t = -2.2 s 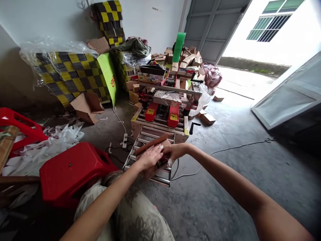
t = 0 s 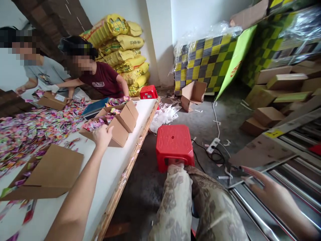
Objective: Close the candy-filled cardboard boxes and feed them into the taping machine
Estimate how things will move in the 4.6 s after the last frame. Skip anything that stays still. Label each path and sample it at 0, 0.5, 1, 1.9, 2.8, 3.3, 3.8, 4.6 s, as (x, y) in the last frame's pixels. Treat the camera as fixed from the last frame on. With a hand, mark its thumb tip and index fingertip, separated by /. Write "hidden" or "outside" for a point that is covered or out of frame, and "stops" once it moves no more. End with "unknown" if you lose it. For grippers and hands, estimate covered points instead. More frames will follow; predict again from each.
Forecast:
candy-filled cardboard box: (107, 131) (148, 155) outside outside outside outside outside outside
left hand: (112, 128)/(108, 130) (198, 202)/(191, 197) unknown
right hand: (245, 180)/(242, 169) (175, 174)/(163, 166) unknown

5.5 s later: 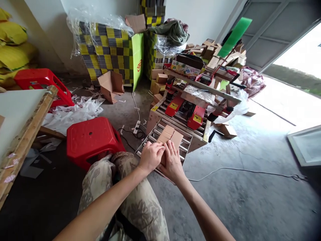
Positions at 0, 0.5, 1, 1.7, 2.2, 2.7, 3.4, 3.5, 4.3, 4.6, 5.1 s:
candy-filled cardboard box: (168, 143) (178, 120) hidden hidden hidden hidden hidden hidden hidden hidden hidden
candy-filled cardboard box: outside outside outside outside outside (159, 150) (163, 154) (163, 152) (165, 149) (162, 148) (157, 153)
left hand: (163, 148)/(165, 147) (126, 160)/(128, 154) outside outside (34, 230)/outside (177, 162)/(182, 161) (158, 164)/(154, 155) (161, 169)/(156, 156) (157, 153)/(162, 131) (157, 154)/(160, 131) (156, 157)/(156, 150)
right hand: (159, 162)/(163, 144) (174, 123)/(179, 117) (141, 143)/(141, 138) (77, 179)/(82, 168) (88, 174)/(67, 180) (182, 152)/(175, 151) (175, 151)/(181, 152) (173, 156)/(176, 152) (170, 153)/(164, 143) (161, 145)/(163, 148) (163, 152)/(165, 141)

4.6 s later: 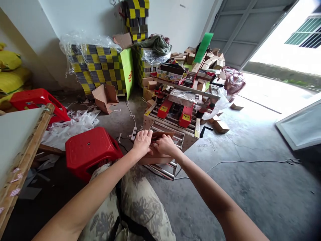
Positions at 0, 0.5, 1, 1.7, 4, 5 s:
candy-filled cardboard box: (157, 148) (153, 155) (153, 152) (162, 130) hidden hidden
candy-filled cardboard box: outside outside outside hidden (150, 157) (151, 153)
left hand: (152, 153)/(151, 132) (151, 155)/(150, 149) (153, 162)/(151, 141) (135, 158)/(132, 149) (172, 153)/(168, 157) (142, 151)/(135, 148)
right hand: (154, 145)/(157, 147) (156, 150)/(157, 140) (155, 151)/(155, 138) (159, 140)/(160, 125) unknown

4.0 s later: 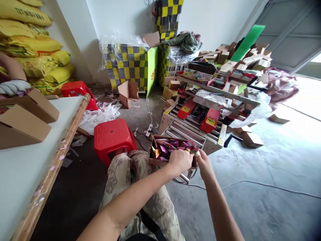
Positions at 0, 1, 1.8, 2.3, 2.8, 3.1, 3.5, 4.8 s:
candy-filled cardboard box: (172, 152) (173, 150) (173, 149) (172, 147) (172, 145) (171, 144) (171, 147) (170, 144)
left hand: (194, 154)/(187, 157) (163, 146)/(157, 141) (156, 140)/(154, 140) (163, 142)/(160, 141) (163, 150)/(166, 147) (164, 156)/(166, 146) (167, 148)/(165, 144) (168, 148)/(170, 145)

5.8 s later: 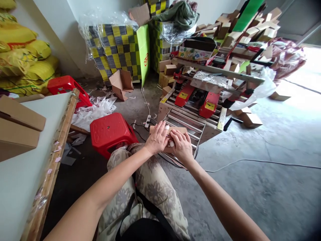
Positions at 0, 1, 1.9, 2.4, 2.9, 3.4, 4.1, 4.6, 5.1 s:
candy-filled cardboard box: (170, 138) (170, 136) (171, 140) (170, 141) (171, 142) (174, 136) stops
left hand: (168, 140)/(167, 126) (166, 149)/(166, 127) (162, 146)/(170, 131) (158, 139)/(173, 130) (176, 138)/(179, 129) (176, 128)/(171, 117) (178, 131)/(172, 117) (178, 128)/(174, 121) (179, 133)/(173, 123)
right hand: (171, 141)/(169, 134) (171, 143)/(172, 128) (172, 151)/(179, 130) (164, 154)/(181, 138) (171, 165)/(170, 143) (168, 153)/(171, 136) (167, 147)/(178, 133) stops

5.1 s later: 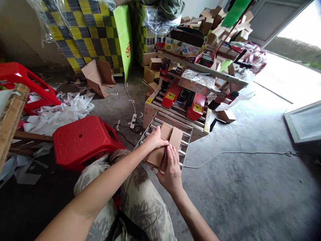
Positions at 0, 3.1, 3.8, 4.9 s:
candy-filled cardboard box: hidden (176, 171) (174, 154) (159, 137)
right hand: (156, 165)/(168, 147) (190, 163)/(198, 168) (170, 160)/(174, 157) (170, 151)/(165, 152)

